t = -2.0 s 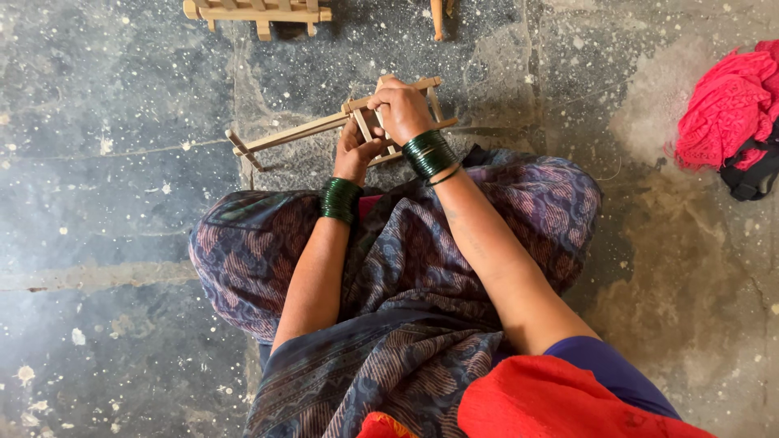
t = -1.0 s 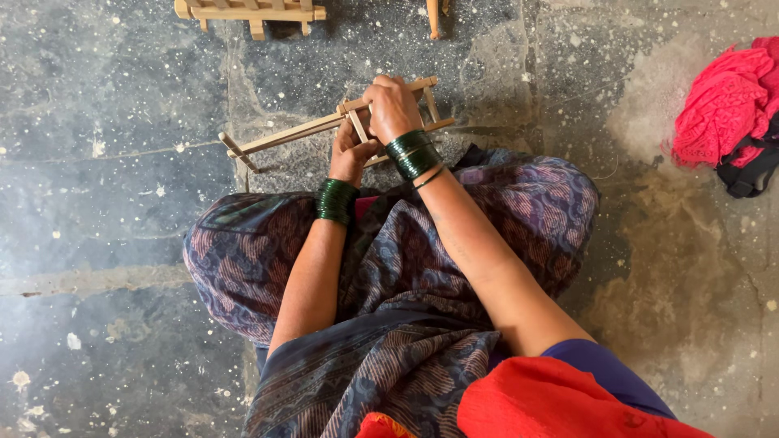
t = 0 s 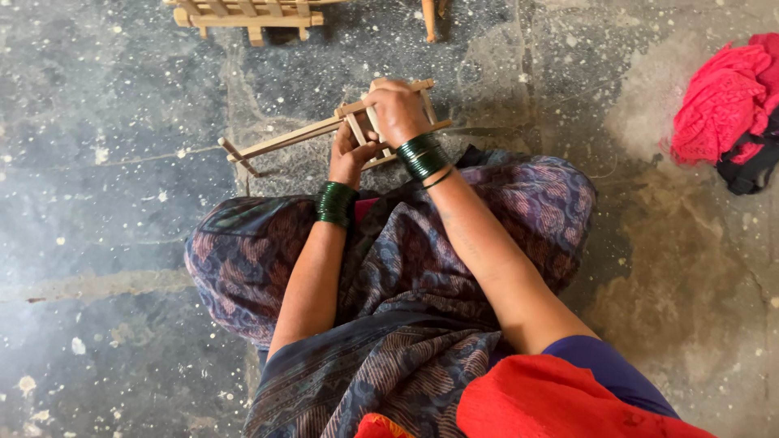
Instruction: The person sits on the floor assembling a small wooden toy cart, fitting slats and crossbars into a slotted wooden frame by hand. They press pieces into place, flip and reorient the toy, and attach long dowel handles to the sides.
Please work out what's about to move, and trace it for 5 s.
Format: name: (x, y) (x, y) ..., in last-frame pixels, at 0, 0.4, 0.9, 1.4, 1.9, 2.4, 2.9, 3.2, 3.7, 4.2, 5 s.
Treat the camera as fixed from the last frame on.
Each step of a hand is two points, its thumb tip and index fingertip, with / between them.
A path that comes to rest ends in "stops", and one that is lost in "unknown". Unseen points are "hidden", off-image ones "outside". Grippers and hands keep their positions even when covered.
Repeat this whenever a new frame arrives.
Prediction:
small wooden toy cart with slatted sides and long shafts: (359, 123) (372, 122) (375, 121) (356, 102) (403, 102) (445, 115) (435, 111) (427, 115) (409, 110) (409, 101) (393, 116)
left hand: (374, 146)/(367, 113) (375, 144)/(367, 112) (378, 148)/(371, 120) (375, 153)/(368, 118) (407, 162)/(422, 149) (437, 168)/(431, 157) (410, 149)/(413, 125) (393, 143)/(382, 107) (367, 125)/(340, 98) (362, 124)/(349, 96) (360, 117)/(350, 94)
right hand: (379, 98)/(369, 104) (419, 83)/(410, 86) (439, 88)/(432, 85) (438, 96)/(434, 92) (454, 80)/(452, 73) (514, 64)/(490, 65) (520, 60)/(481, 80) (450, 89)/(452, 103) (425, 81)/(421, 88) (439, 83)/(423, 68) (414, 108)/(412, 84)

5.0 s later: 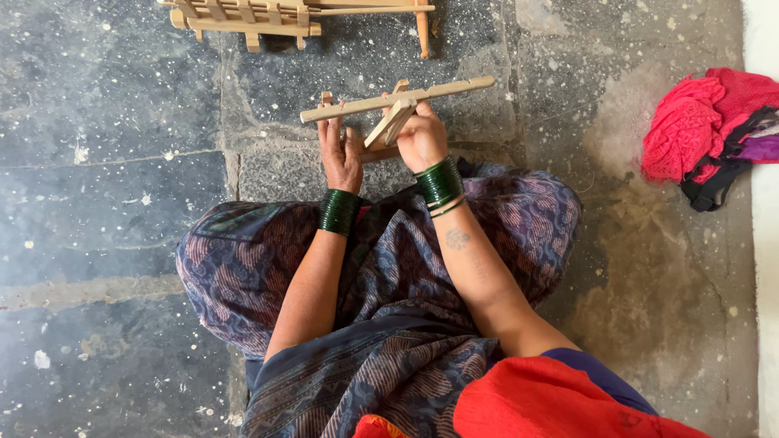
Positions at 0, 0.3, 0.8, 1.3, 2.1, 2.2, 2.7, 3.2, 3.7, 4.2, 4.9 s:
left hand: (350, 127)/(341, 104) (350, 126)/(343, 105) (348, 127)/(338, 106) (345, 126)/(337, 107) (369, 134)/(354, 105) (364, 134)/(354, 107) (358, 137)/(346, 103) (364, 137)/(360, 119) stops
right hand: (403, 120)/(402, 98) (412, 108)/(401, 96) (409, 133)/(386, 118) (391, 135)/(378, 121) (389, 102)/(391, 83) (387, 104)/(389, 84) (393, 108)/(385, 87) (391, 88)/(390, 80) (392, 109)/(393, 103) (384, 44)/(386, 41) (382, 38)/(388, 44)

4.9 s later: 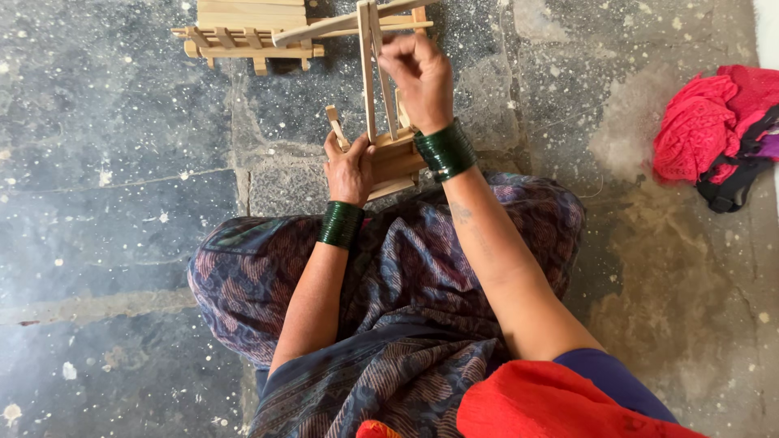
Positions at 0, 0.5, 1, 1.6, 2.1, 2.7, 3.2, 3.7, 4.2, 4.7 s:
small wooden toy cart with slatted sides and long shafts: (383, 139) (383, 136) (381, 133) (383, 136) (374, 112) (372, 115) (370, 135) (367, 138) (365, 122) (366, 126)
right hand: (384, 55)/(390, 61) (383, 60)/(387, 61) (391, 117)/(393, 115) (370, 52)/(365, 46) (366, 120)/(359, 119) (374, 134)/(367, 135) (358, 93)/(352, 96) (352, 91)/(346, 92) (363, 124)/(358, 125) (371, 130)/(362, 129)

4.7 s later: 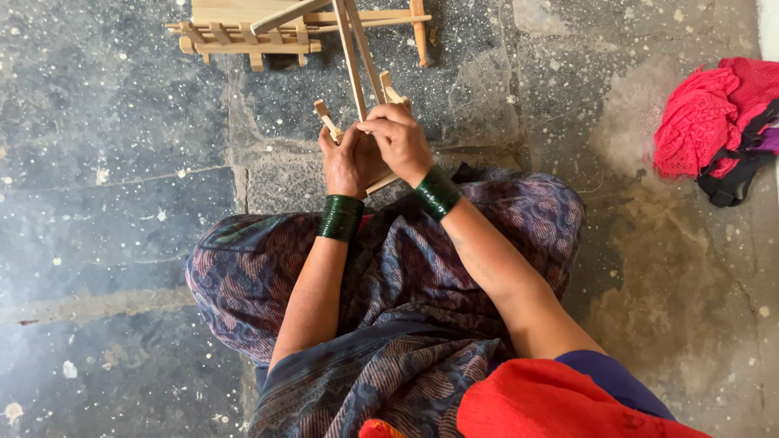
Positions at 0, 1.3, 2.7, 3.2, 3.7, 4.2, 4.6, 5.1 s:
small wooden toy cart with slatted sides and long shafts: (364, 122) (384, 126) (399, 137) (397, 151) (380, 160) (367, 141) (359, 127) (353, 131)
left hand: (361, 142)/(358, 121) (368, 139)/(366, 124) (372, 161)/(367, 116) (377, 159)/(371, 130) (379, 162)/(341, 124) (335, 139)/(349, 112) (344, 113)/(363, 96) (325, 117)/(358, 106)
right hand: (369, 125)/(360, 125) outside (484, 85)/(465, 89) (472, 149)/(452, 143) (433, 173)/(407, 150) (384, 178)/(379, 165) (357, 116)/(361, 114) (348, 134)/(352, 130)

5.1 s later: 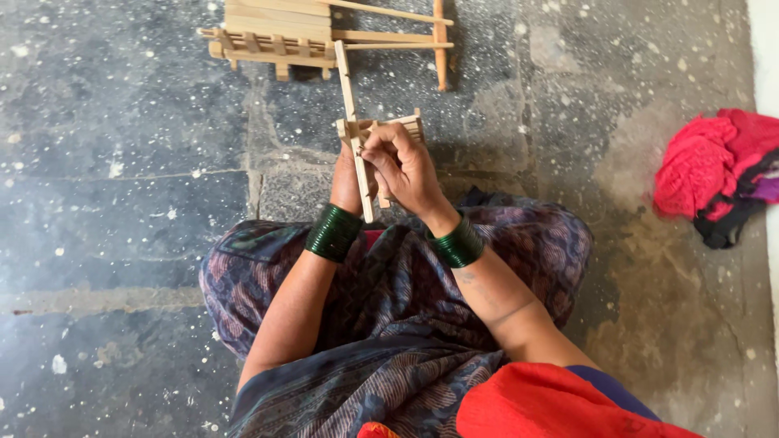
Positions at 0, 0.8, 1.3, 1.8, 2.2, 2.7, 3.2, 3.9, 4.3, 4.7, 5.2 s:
small wooden toy cart with slatted sides and long shafts: (368, 146) (374, 154) (372, 155) (374, 154) (374, 153) (378, 156) (384, 157) (389, 160) stops
left hand: (342, 130)/(374, 122) (368, 156)/(364, 128) (370, 159)/(359, 121) (372, 157)/(367, 127) (369, 153)/(367, 125) (373, 159)/(372, 142) (383, 163)/(384, 132) (387, 166)/(389, 147) (387, 161)/(391, 142) (382, 150)/(396, 138) (388, 168)/(396, 141)
right hand: (367, 149)/(371, 146) (373, 142)/(372, 137) (371, 141)/(373, 141) (382, 149)/(389, 153) (382, 152)/(384, 155) (386, 124)/(376, 125) (389, 111)/(386, 114) (397, 123)/(395, 124) (383, 132)/(378, 127) (406, 62)/(400, 56) (398, 67)/(391, 64)

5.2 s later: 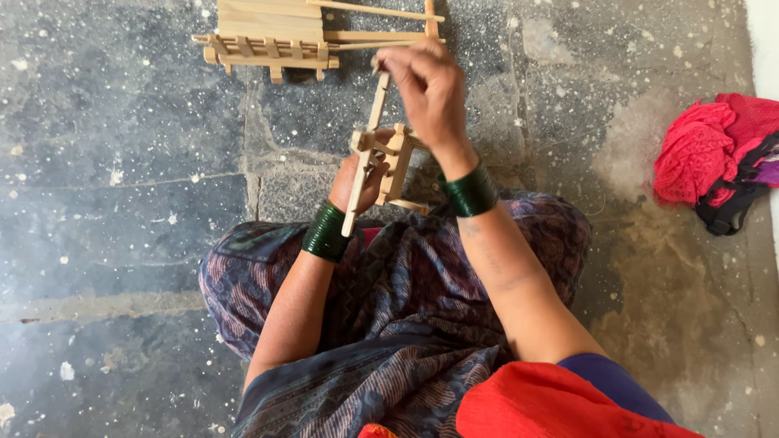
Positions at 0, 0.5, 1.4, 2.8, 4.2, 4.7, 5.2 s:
small wooden toy cart with slatted sides and long shafts: (389, 156) (391, 157) (372, 153) (363, 155) stops
left hand: (385, 166)/(392, 139) (374, 148)/(394, 142) (362, 152)/(363, 130) (347, 150)/(342, 125) (352, 148)/(349, 123) (353, 143)/(348, 121) (343, 145)/(338, 122)
right hand: (390, 64)/(383, 62) (396, 74)/(387, 71) (434, 115)/(424, 119) (411, 120)/(403, 110) (414, 120)/(403, 110) (442, 126)/(432, 137) (409, 164)/(396, 161)

